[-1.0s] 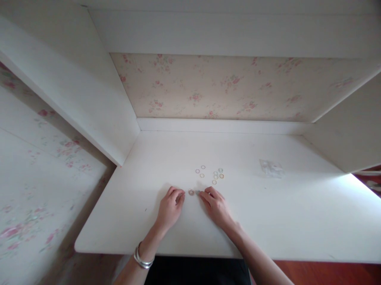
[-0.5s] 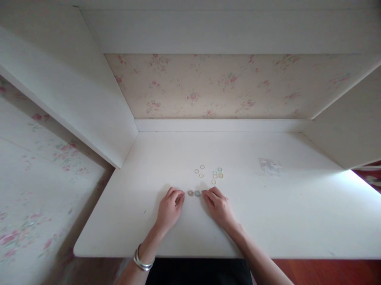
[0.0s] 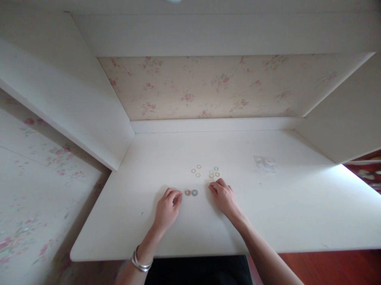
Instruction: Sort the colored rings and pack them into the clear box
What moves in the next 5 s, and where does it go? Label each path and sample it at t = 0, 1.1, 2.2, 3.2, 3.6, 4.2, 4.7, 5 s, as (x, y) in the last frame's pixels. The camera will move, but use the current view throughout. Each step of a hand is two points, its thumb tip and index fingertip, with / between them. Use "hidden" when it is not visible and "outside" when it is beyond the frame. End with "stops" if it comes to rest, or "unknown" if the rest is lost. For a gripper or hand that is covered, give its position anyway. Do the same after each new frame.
yellow ring: (210, 184) (201, 192) (201, 192) hidden hidden hidden hidden hidden
yellow ring: (198, 175) (198, 175) (202, 184) (202, 193) (202, 193) hidden hidden hidden
yellow ring: (211, 176) (211, 176) (211, 176) (211, 176) (212, 182) (200, 192) (201, 193) hidden
left hand: (180, 196)/(183, 196) (180, 190)/(182, 189) (201, 185)/(203, 187) (187, 185)/(187, 185) (182, 186)/(182, 186) (182, 187)/(182, 188) (196, 185)/(197, 185) (220, 179)/(220, 179)
right hand: (212, 186)/(209, 188) (223, 189)/(220, 190) (228, 195)/(223, 196) (220, 188)/(216, 183) (214, 183)/(211, 184) (204, 196)/(200, 195) (225, 193)/(222, 191) (235, 190)/(231, 190)

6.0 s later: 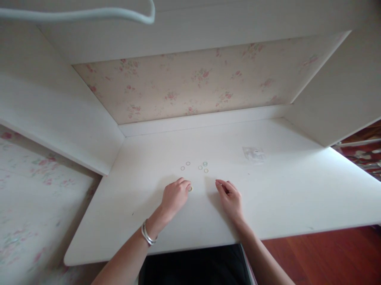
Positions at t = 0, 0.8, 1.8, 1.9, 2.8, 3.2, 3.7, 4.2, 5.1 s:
yellow ring: (206, 170) (206, 170) (189, 189) (189, 189) (189, 189) (189, 189) (189, 189) (189, 189) hidden
green ring: (200, 168) (200, 168) (200, 168) (200, 168) (200, 176) (195, 188) stops
green ring: (205, 164) (205, 164) (205, 164) (205, 164) (205, 164) (205, 164) (205, 164) (205, 162) (200, 169)
green ring: (205, 164) (205, 164) (205, 164) (205, 164) (205, 164) (205, 164) (205, 164) (205, 163) (200, 172)
left hand: (190, 186)/(192, 187) (175, 184)/(178, 183) (168, 185)/(171, 185) (168, 185)/(171, 185) (168, 186)/(171, 185) (168, 185)/(171, 185) (179, 180)/(182, 180) (206, 165)/(207, 166) (201, 171)/(201, 169)
right hand: (219, 183)/(215, 184) (208, 184)/(206, 177) (190, 191)/(188, 191) (190, 191)/(187, 191) (198, 179)/(197, 179) (195, 189)/(194, 190) (215, 182)/(213, 183) stops

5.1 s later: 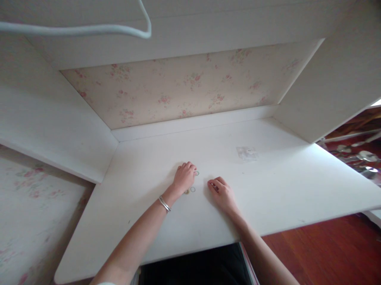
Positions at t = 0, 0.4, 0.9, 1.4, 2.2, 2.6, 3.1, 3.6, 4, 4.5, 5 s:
green ring: (196, 171) (196, 172) (196, 173) (193, 177) (194, 189) (193, 190) (193, 190) (193, 190) hidden hidden hidden
green ring: (196, 173) (196, 174) (196, 175) (196, 175) (196, 175) (196, 175) (195, 175) (196, 182) (190, 190) stops
left hand: (197, 172)/(196, 171) (196, 173)/(196, 174) (196, 172)/(197, 174) (193, 175)/(193, 181) (194, 188)/(194, 190) (193, 186)/(193, 188) (166, 182)/(168, 183) (160, 185)/(163, 185) (161, 186)/(163, 187) (161, 187)/(164, 187) (177, 175)/(179, 173)
right hand: (210, 184)/(207, 185) (211, 184)/(207, 185) (211, 184)/(207, 185) (210, 184)/(207, 185) (210, 185)/(207, 186) (211, 184)/(207, 185) (200, 181)/(196, 175) (198, 183)/(197, 184) (193, 192)/(191, 192) (193, 192)/(191, 191) (198, 188)/(196, 188)

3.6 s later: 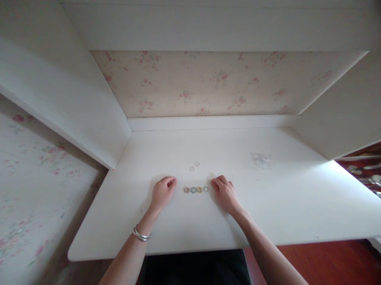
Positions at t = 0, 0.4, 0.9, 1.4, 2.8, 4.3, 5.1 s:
green ring: (211, 182) (205, 189) stops
purple ring: (192, 169) (192, 169) (192, 169) (192, 168) (195, 190) hidden hidden
purple ring: (197, 164) (197, 164) (197, 164) (197, 164) (197, 164) (192, 189) (192, 190)
left hand: (176, 180)/(177, 180) (176, 181)/(177, 182) (176, 181)/(178, 182) (192, 172)/(194, 170) (180, 180)/(181, 180) (175, 183)/(176, 183) (175, 183)/(177, 184)
right hand: (213, 184)/(211, 184) (208, 192)/(205, 191) (208, 191)/(205, 190) (215, 188)/(211, 188) (215, 188)/(211, 188) (194, 192)/(193, 194) (193, 191)/(194, 194)

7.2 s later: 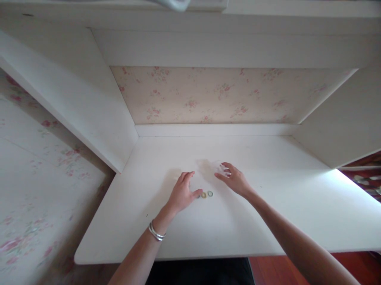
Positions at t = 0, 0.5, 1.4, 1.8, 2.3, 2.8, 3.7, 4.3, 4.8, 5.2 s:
clear compartment box: (223, 170) (202, 177) (196, 178) stops
clear box lid: (223, 169) (203, 175) (211, 173) (225, 176) stops
left hand: (201, 190)/(196, 173) (202, 185)/(199, 168) (201, 189)/(198, 170) (200, 185)/(195, 166) (197, 186)/(196, 168) (194, 185)/(193, 170) (194, 196)/(196, 198) (194, 197)/(195, 197) (194, 193)/(195, 193) (196, 180)/(198, 180)
right hand: (217, 173)/(221, 165) (203, 182)/(204, 170) (215, 175)/(212, 171) (235, 173)/(232, 175) (235, 177)/(231, 179) (235, 178)/(233, 177) (234, 179)/(230, 178) stops

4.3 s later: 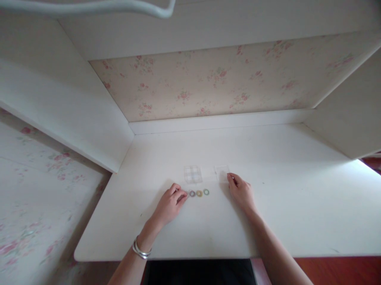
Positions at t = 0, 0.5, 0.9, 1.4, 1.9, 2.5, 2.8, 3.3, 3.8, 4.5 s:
pink ring: hidden hidden hidden hidden (186, 195) (191, 181) stops
left hand: (186, 197)/(188, 197) (186, 193)/(188, 193) (189, 179)/(191, 179) (176, 190)/(179, 190) (174, 192)/(178, 194) (176, 195)/(180, 196) (177, 197)/(181, 198) (184, 199)/(188, 197) (185, 191)/(188, 190) (182, 190)/(185, 188)
right hand: (229, 177)/(227, 176) (229, 177)/(226, 176) (230, 177)/(227, 176) (193, 202)/(188, 199) (186, 198)/(184, 199) (191, 185)/(189, 184) (195, 181)/(192, 180) (215, 189)/(212, 187) (218, 188)/(213, 187) (214, 192)/(209, 191)

